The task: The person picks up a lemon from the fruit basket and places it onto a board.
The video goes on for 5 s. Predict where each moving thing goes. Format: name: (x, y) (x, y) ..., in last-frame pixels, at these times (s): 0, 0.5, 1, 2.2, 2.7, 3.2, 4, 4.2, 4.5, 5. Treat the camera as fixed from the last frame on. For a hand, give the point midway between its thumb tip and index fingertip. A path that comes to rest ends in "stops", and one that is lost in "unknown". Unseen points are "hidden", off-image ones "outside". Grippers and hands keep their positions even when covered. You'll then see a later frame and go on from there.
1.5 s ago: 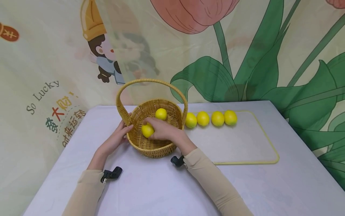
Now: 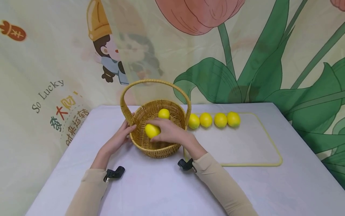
yellow lemon: (153, 131) (164, 128) (171, 128) (189, 127) (204, 119) (220, 111) (241, 107) (245, 107) (248, 111) (248, 117)
right hand: (147, 132) (157, 129) (164, 130) (182, 128) (196, 120) (214, 110) (236, 104) (240, 105) (244, 108) (244, 115)

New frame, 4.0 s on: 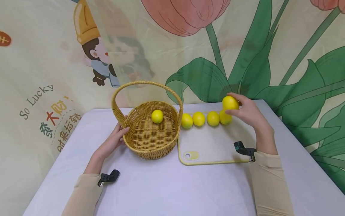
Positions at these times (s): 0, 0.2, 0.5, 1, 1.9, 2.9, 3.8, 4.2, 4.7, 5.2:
yellow lemon: (231, 104) (234, 105) (238, 108) (238, 114) stops
right hand: (227, 102) (231, 103) (235, 106) (236, 112) (233, 113) (239, 108) (224, 105) (212, 111) (193, 121) (172, 127)

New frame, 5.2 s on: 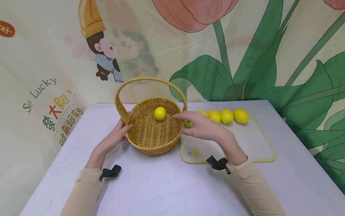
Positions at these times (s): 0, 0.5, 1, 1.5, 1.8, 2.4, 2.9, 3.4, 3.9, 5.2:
yellow lemon: (160, 113) (160, 113) (160, 113) (160, 113) (160, 113) (159, 115) (158, 117) (157, 123) (156, 125) (162, 121)
right hand: (175, 125) (164, 124) (158, 122) (155, 120) (154, 119) (156, 118) (155, 120) (154, 124) (151, 127) (155, 123)

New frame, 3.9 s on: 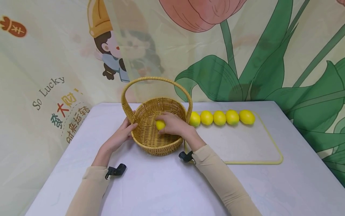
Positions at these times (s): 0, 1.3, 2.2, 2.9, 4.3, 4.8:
yellow lemon: (161, 124) (167, 121) (180, 122) (200, 119) (241, 102) (253, 103)
right hand: (156, 127) (160, 123) (173, 123) (193, 119) (237, 99) (250, 98)

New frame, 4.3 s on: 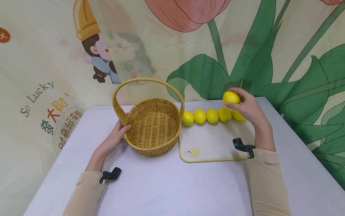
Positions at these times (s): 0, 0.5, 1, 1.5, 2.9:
yellow lemon: (231, 99) (243, 100) (249, 105) (250, 109) (249, 114)
right hand: (228, 96) (240, 95) (247, 100) (249, 103) (249, 105)

